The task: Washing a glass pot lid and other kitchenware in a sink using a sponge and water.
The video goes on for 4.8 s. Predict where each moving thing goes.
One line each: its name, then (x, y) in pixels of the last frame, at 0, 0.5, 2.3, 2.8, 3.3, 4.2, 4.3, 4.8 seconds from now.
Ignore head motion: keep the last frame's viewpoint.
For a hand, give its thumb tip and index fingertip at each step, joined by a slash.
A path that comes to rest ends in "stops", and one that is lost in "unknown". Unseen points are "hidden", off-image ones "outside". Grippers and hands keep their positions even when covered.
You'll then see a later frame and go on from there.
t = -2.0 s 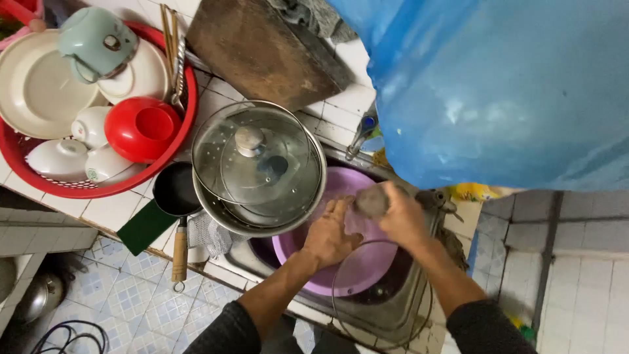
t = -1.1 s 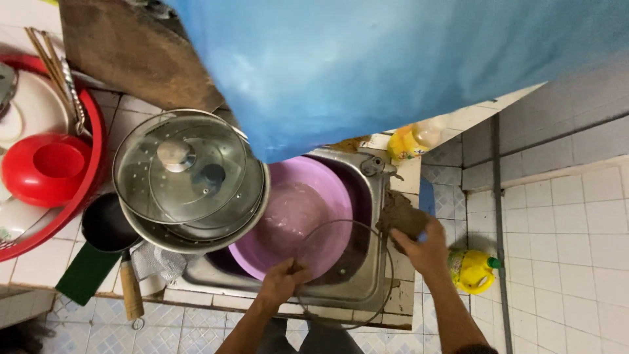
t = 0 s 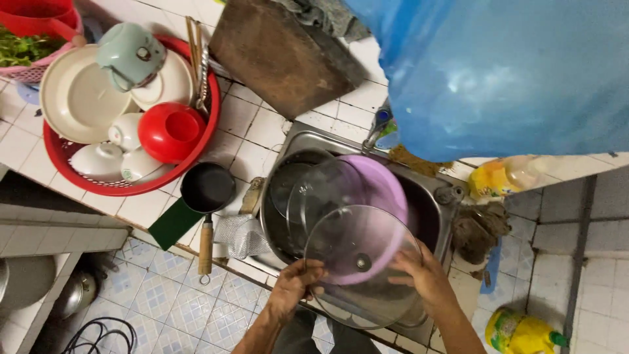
large glass lid with small knob: (363, 265) (374, 272) hidden hidden (360, 227) (263, 256) (259, 258) (247, 255)
glass lid with metal knob: (329, 197) (329, 197) (329, 197) (329, 197) (339, 204) (355, 215) (361, 215) (353, 212)
glass lid with dark knob and lettering: (319, 200) (319, 200) (319, 200) (319, 200) (319, 200) (319, 200) (341, 211) (342, 210)
white mesh dishcloth: (239, 236) (239, 236) (254, 202) (144, 207) (139, 209) stops
left hand: (322, 271)/(322, 266) (325, 253)/(319, 264) (249, 219)/(249, 212) (153, 226)/(154, 228) (155, 221)/(150, 230) (218, 263)/(234, 248) (215, 267)/(230, 253) (204, 268)/(217, 255)
right hand: (399, 252)/(402, 235) (408, 268)/(408, 259) unknown

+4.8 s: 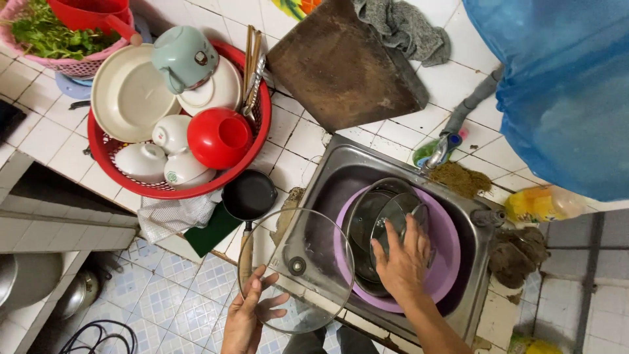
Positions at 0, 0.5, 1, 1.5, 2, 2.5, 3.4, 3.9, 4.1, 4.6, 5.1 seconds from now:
large glass lid with small knob: (297, 269) (290, 270) (292, 272) (297, 274) (295, 270) (295, 269) (340, 275) (381, 285) (393, 289) (396, 285) (357, 246)
glass lid with metal knob: (406, 232) (412, 243) (417, 235) (419, 235) (430, 233) (450, 247) (474, 277) (428, 282) (420, 287) (409, 287) (365, 243)
glass lid with dark knob and lettering: (397, 229) (396, 230) (401, 225) (406, 229) (419, 229) (448, 234) (478, 252) (441, 254) (429, 257) (413, 260) (355, 237)
left hand: (257, 281)/(265, 267) (253, 285)/(259, 272) (256, 287)/(262, 273) (262, 288)/(267, 275) (261, 286)/(266, 272) (261, 287)/(266, 272) (305, 285)/(310, 268) (342, 284)/(354, 269) (346, 282)/(361, 274) (357, 305)/(352, 275) (319, 277)/(314, 248)
right hand: (373, 242)/(387, 222) (348, 274)/(355, 259) (370, 247)/(396, 211) (373, 251)/(403, 227) (411, 251)/(424, 243) (453, 252)/(464, 242) (525, 290)/(524, 268) (498, 288)/(494, 267) (482, 287)/(477, 265) (467, 286)/(477, 243) (407, 260)/(429, 221)

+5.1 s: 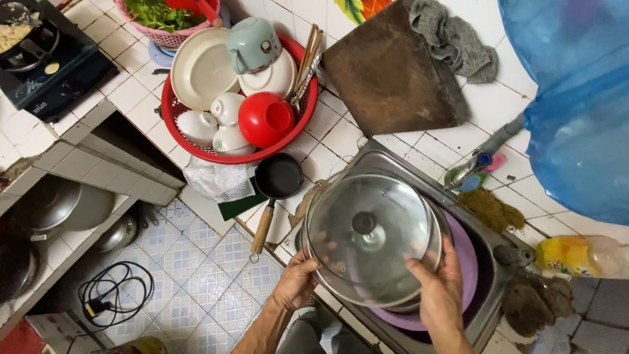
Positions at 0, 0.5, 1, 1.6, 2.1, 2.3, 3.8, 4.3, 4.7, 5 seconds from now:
large glass lid with small knob: (366, 241) (347, 180) (342, 162) (337, 162) (334, 163) (333, 165) (328, 161) stops
glass lid with metal knob: (374, 239) (352, 176) (345, 160) stops
glass lid with dark knob and lettering: (366, 232) (343, 171) (337, 155) (336, 154) (335, 153) (337, 155) (337, 150) stops
small glass lid with shiny knob: (418, 267) (418, 267) (418, 267) (418, 267) (418, 264) (410, 243) (412, 269) stops
left hand: (323, 261)/(325, 235) (321, 213)/(318, 201) (327, 198)/(320, 185) (323, 195)/(317, 184) (308, 184)/(321, 187) (320, 186)/(324, 192) (316, 186)/(316, 183) (310, 179)/(312, 179) (319, 186)/(308, 174) (319, 190)/(311, 173)
right hand: (410, 263)/(442, 234) (416, 287)/(431, 274) (437, 302)/(444, 293) (417, 272)/(427, 264) (422, 269)/(423, 267) (417, 249)/(421, 242) (408, 274)/(421, 269) (361, 284)/(380, 269) (352, 282)/(363, 272) (353, 289)/(363, 262)

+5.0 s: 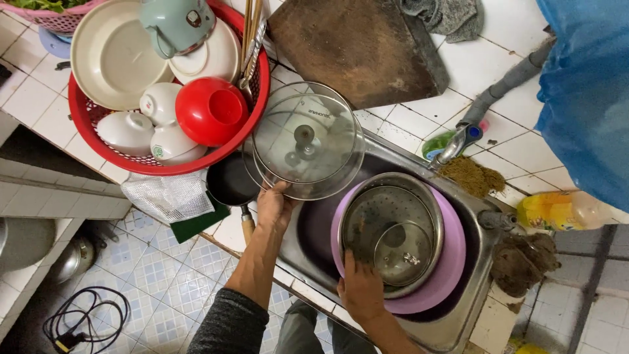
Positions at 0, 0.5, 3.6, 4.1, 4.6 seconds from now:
large glass lid with small knob: (298, 147) (298, 146) (353, 220) (365, 224) (365, 224)
glass lid with metal knob: (310, 146) (310, 145) (374, 224) (387, 227) (387, 227)
glass lid with dark knob and lettering: (305, 133) (306, 133) (382, 216) (391, 222) (391, 222)
steel colander: (391, 234) (391, 233) hidden hidden (469, 346)
purple plastic basin: (398, 246) (399, 245) hidden hidden outside
left hand: (289, 185)/(277, 166) (289, 182)/(279, 168) (338, 237)/(308, 227) (477, 337)/(481, 305) (474, 319)/(472, 280)
right hand: (343, 281)/(349, 252) (364, 306)/(355, 271) unknown

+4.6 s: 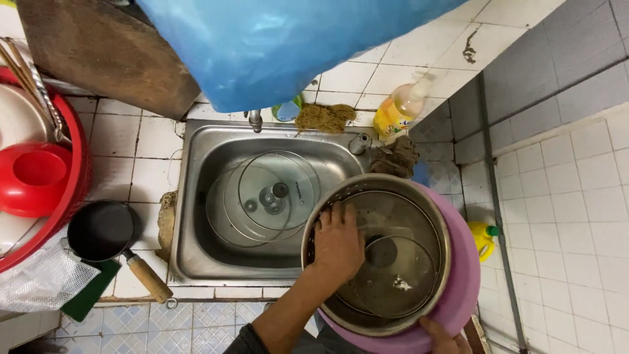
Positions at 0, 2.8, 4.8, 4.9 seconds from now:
glass lid with large black knob: (379, 253) (418, 247) (262, 195) (260, 195)
steel colander: (377, 255) (401, 250) (420, 244) (411, 240)
purple plastic basin: (395, 269) (418, 262) (436, 254) (428, 253)
small clear plastic cup: hidden hidden (426, 240) (412, 240)
left hand: (362, 232)/(348, 202) (412, 268)/(405, 233) (261, 198)/(256, 185) (260, 199)/(256, 184)
right hand: (419, 318)/(434, 321) (442, 311)/(451, 312) (453, 303)/(473, 301) (451, 305)/(462, 303)

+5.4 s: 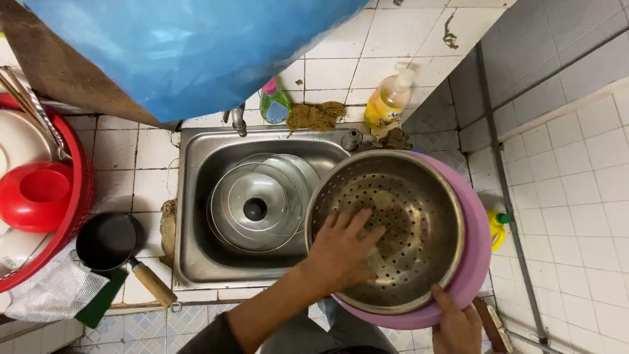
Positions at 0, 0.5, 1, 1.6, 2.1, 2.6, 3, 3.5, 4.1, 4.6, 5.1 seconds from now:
steel colander: (385, 231) (379, 238) (376, 236) (371, 236) (337, 227) (260, 228) (258, 222) (266, 225) (266, 228) (259, 229) (259, 229)
purple plastic basin: (402, 241) (397, 244) (396, 239) (394, 237) (406, 231) (449, 228) (472, 238) (468, 230) (437, 216) (422, 222) (428, 223)
small clear plastic cup: (371, 251) (328, 222) (302, 222) (331, 236) (336, 253) (272, 253) (263, 217) (250, 210) (277, 248) (257, 235) (266, 224)
left hand: (377, 277)/(380, 230) (348, 242)/(324, 203) (292, 214)/(310, 209) (317, 243)/(305, 210) (266, 247)/(271, 240) (215, 260)/(215, 256) (225, 262)/(220, 256) (231, 266)/(230, 270) (241, 278)/(234, 274) (269, 265)/(251, 241) (251, 220)/(257, 210)
right hand: (433, 288)/(442, 284) (430, 286)/(432, 283) (436, 275)/(437, 275) (436, 271)/(439, 269) (450, 268)/(454, 264) (495, 275)/(505, 270) (509, 289)/(527, 279) (503, 281)/(524, 271) (473, 269)/(492, 260) (458, 280)/(482, 270) (464, 278)/(486, 261)

